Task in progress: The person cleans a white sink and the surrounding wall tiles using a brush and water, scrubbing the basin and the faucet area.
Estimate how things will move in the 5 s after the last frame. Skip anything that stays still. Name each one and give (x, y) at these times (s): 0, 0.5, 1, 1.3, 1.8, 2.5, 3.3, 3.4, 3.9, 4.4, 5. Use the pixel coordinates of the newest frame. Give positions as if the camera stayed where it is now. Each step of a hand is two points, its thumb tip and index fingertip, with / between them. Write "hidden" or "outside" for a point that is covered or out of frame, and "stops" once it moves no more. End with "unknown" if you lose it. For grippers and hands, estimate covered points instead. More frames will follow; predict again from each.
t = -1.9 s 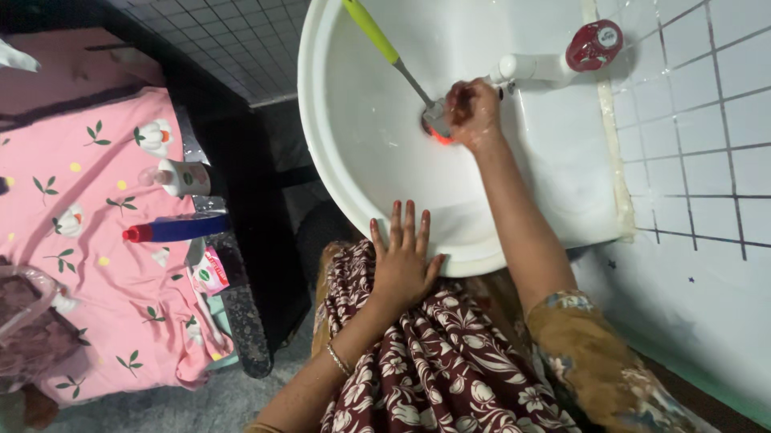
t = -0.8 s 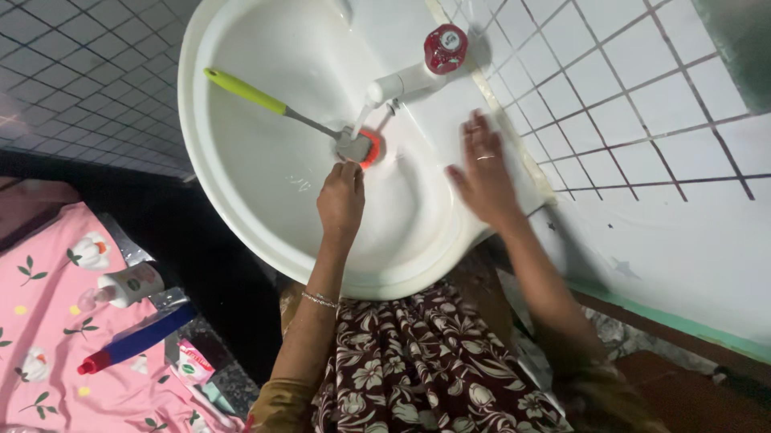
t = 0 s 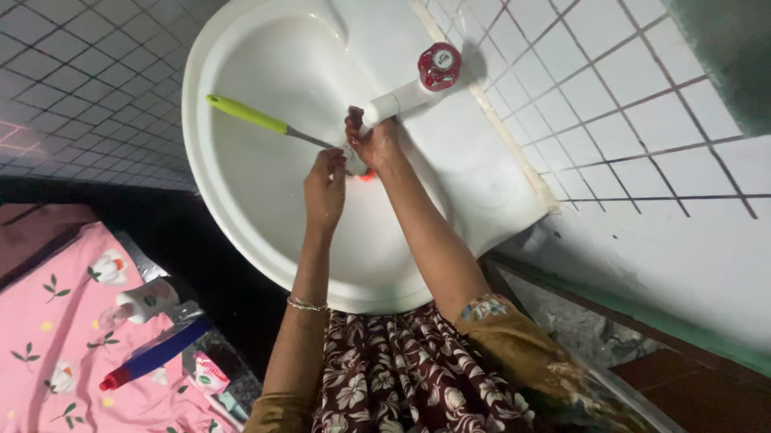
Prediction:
scrub brush with lime handle and orange bristles: (293, 132) (293, 132) (293, 132) (293, 132) (293, 132) (293, 132) (293, 132) (293, 132) (293, 132) (287, 123) (285, 192)
left hand: (336, 165)/(337, 151) (388, 209)/(392, 198) (395, 243)/(403, 232) (391, 250)/(400, 240) (399, 255)/(408, 248) (386, 250)/(397, 239) (315, 225)/(325, 218) (317, 220)/(326, 212) (370, 141)/(377, 144) (333, 146)/(331, 123) (336, 233)/(332, 204)
right hand: (370, 104)/(352, 112) (438, 196)/(432, 202) (461, 268)/(498, 233) (467, 254)/(503, 233) (492, 237)/(526, 201) (394, 160)/(406, 121) (362, 98)/(369, 115) (368, 102)/(369, 113) (372, 137)/(370, 152) (349, 203)/(352, 192) (313, 193)/(319, 193)

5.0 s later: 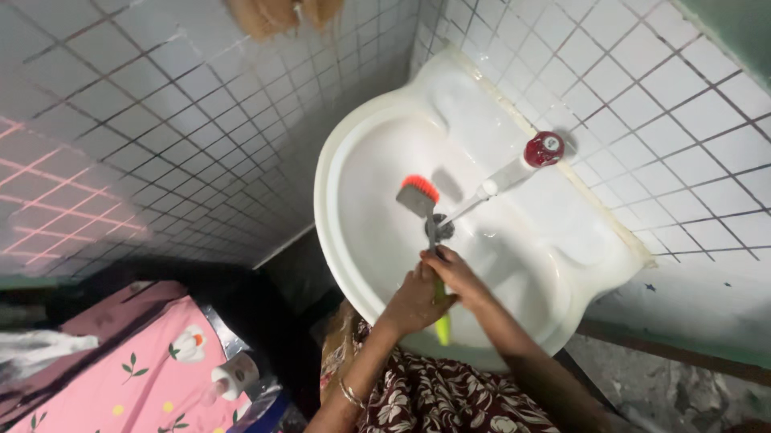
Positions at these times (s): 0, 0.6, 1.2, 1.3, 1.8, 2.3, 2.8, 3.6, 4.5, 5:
scrub brush with lime handle and orange bristles: (434, 256) (476, 268) (465, 273) (463, 257) (472, 218) (471, 239) (516, 314) (520, 322) (521, 321) (496, 302)
left hand: (452, 295)/(441, 268) (354, 215)/(343, 192) (348, 214)/(332, 193) (345, 214)/(330, 194) (336, 225)/(328, 195) (343, 222)/(338, 195) (431, 193)/(443, 187) (425, 247)/(414, 256) (407, 163)/(416, 165) (379, 200)/(381, 188)
right hand: (418, 257)/(418, 257) (478, 271)/(484, 271) (472, 286)/(470, 276) (472, 276)/(471, 251) (482, 243)/(478, 238) (484, 257)/(482, 251) (524, 323)/(512, 328) (528, 339)/(523, 349) (530, 339)/(524, 339) (511, 330)/(511, 311)

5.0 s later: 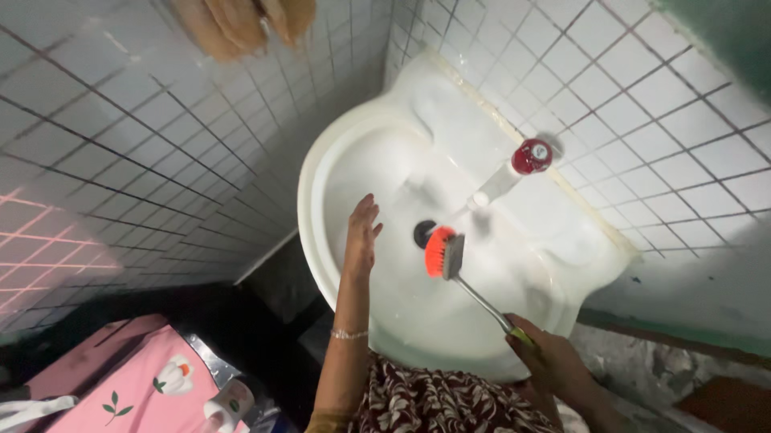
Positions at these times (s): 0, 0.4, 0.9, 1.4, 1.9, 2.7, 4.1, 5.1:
scrub brush with lime handle and orange bristles: (499, 319) (411, 146) (370, 51) (380, 33) outside outside (323, 133) (291, 164)
left hand: (367, 213)/(368, 198) (326, 187)/(303, 165) (329, 184)/(299, 161) (329, 191)/(303, 168) (336, 190)/(311, 168) (332, 194)/(311, 171) (336, 203)/(316, 175) (345, 206)/(322, 181)
right hand: (512, 338)/(510, 317) (426, 169)/(420, 184) (361, 40)/(358, 51) (370, 11)/(364, 13) outside/(366, 1) outside (320, 122)/(315, 145) (278, 156)/(282, 178)

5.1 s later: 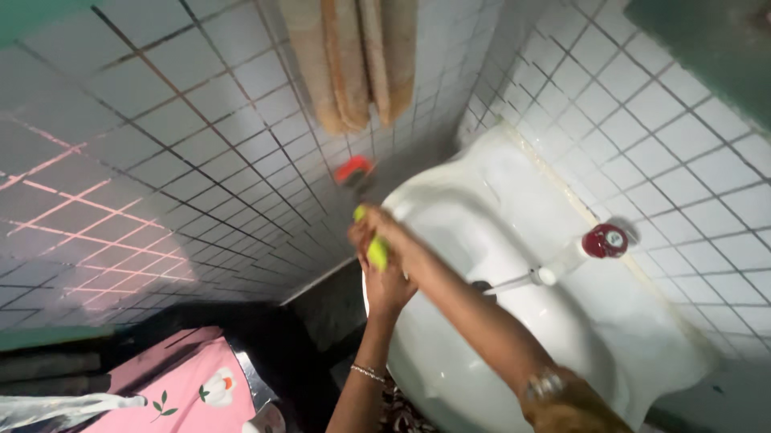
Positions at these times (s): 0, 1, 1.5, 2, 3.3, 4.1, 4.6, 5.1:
scrub brush with lime handle and orange bristles: (363, 213) (351, 203) (474, 103) (487, 325) (443, 303) stops
left hand: (410, 263)/(394, 237) (410, 263)/(389, 234) (404, 272)/(394, 249) (401, 269)/(406, 253) (487, 280)/(494, 272) (432, 284)/(434, 264) (407, 274)/(391, 252) (405, 273)/(388, 253)
right hand: (358, 208)/(358, 228) (348, 193)/(348, 204) (453, 101)/(443, 116) (497, 322)/(488, 346) (555, 87)/(530, 70) (504, 250)/(501, 254) (504, 212)/(487, 204) (452, 165)/(440, 159)

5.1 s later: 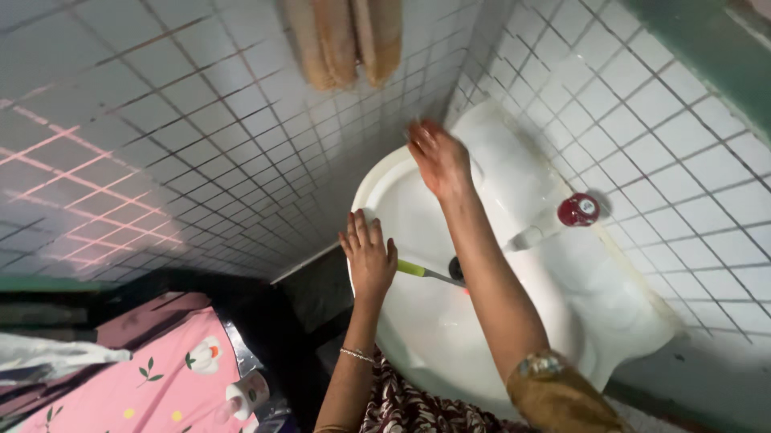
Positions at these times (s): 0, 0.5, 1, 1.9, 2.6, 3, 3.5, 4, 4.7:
scrub brush with lime handle and orange bristles: (424, 272) (424, 272) (428, 282) (459, 294) (514, 275) (504, 272) (516, 276) (507, 299) (529, 359)
left hand: (390, 241)/(374, 221) (395, 245)/(385, 225) (441, 285)/(438, 286) (472, 276)/(470, 272) (522, 263)/(511, 251) (515, 266)/(505, 243) (529, 278)/(522, 242) (516, 289)/(507, 268) (475, 333)/(445, 307)
right hand: (441, 136)/(429, 129) (488, 242)/(476, 243) (494, 255)/(486, 251) (490, 297)/(478, 291) (569, 198)/(599, 207) (574, 227)/(568, 203) (566, 212)/(581, 207) (539, 279)/(569, 249) (525, 362)/(535, 366)

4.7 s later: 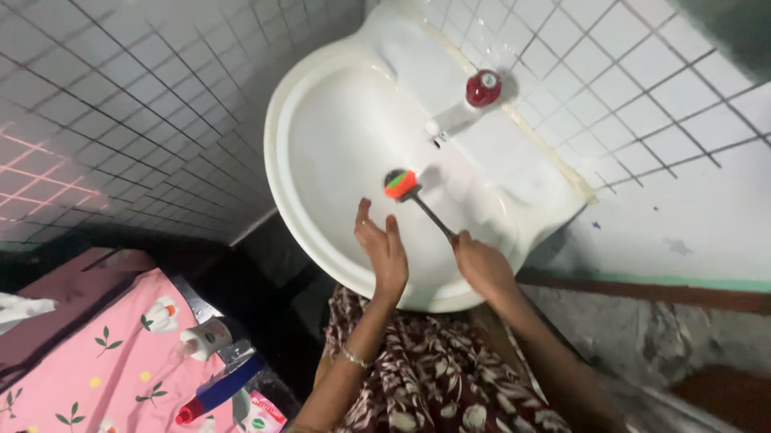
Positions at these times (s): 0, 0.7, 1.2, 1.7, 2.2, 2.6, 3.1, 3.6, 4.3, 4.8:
scrub brush with lime handle and orange bristles: (454, 239) (465, 235) (488, 253) (586, 248) (566, 236) (571, 231) (579, 253) (579, 252) (509, 254) (508, 252)
left hand: (391, 217)/(365, 203) (419, 253)/(397, 236) (413, 258)/(393, 241) (436, 243)/(423, 225) (437, 246)/(429, 230) (443, 245)/(435, 227) (449, 243)/(443, 226) (446, 247)/(441, 228) (483, 105)/(485, 76) (481, 107)/(473, 82)
right hand: (452, 244)/(464, 247) (462, 249)/(474, 240) (487, 262)/(495, 257) (587, 266)/(596, 260) (568, 245)/(574, 242) (569, 238)/(579, 229) (563, 248)/(568, 240) (557, 241)/(564, 232) (461, 249)/(458, 236) (460, 243)/(460, 230)

